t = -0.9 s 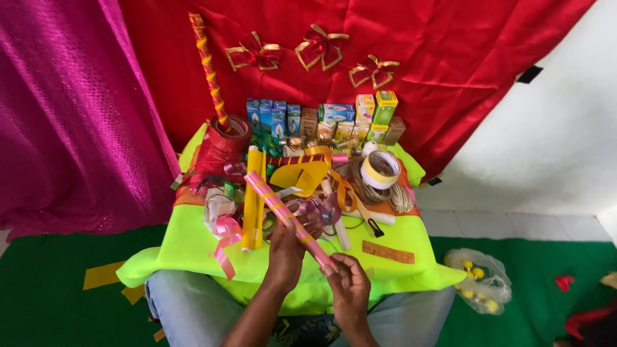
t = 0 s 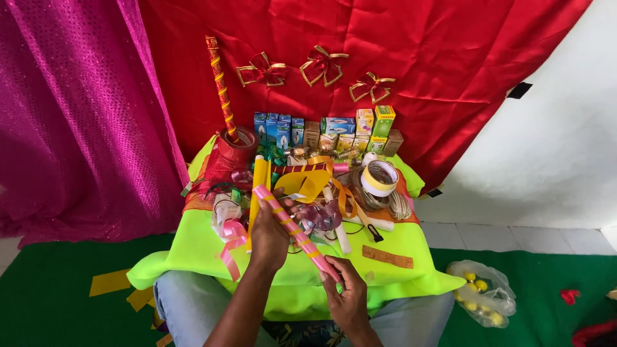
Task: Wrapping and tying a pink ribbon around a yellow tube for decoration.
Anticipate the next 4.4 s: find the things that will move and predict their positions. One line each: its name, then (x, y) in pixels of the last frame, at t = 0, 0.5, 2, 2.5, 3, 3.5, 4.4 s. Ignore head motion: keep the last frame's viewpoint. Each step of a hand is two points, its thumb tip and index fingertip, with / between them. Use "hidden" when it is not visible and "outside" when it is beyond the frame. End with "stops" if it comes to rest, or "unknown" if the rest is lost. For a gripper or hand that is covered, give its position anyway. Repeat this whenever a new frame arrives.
pink tube with yellow stripes: (297, 233) (294, 239) (286, 246) stops
sheer green ribbon: hidden hidden (326, 250) (326, 256) (324, 255) (356, 251) (354, 238)
left hand: (260, 199)/(282, 192) (245, 200)/(266, 194) (285, 225)/(294, 227) stops
right hand: (323, 273)/(324, 258) (320, 276)/(323, 257) (341, 265)/(340, 256) (330, 269)/(334, 254) (335, 265)/(332, 263) (384, 226)/(382, 221) (373, 202)/(370, 190)

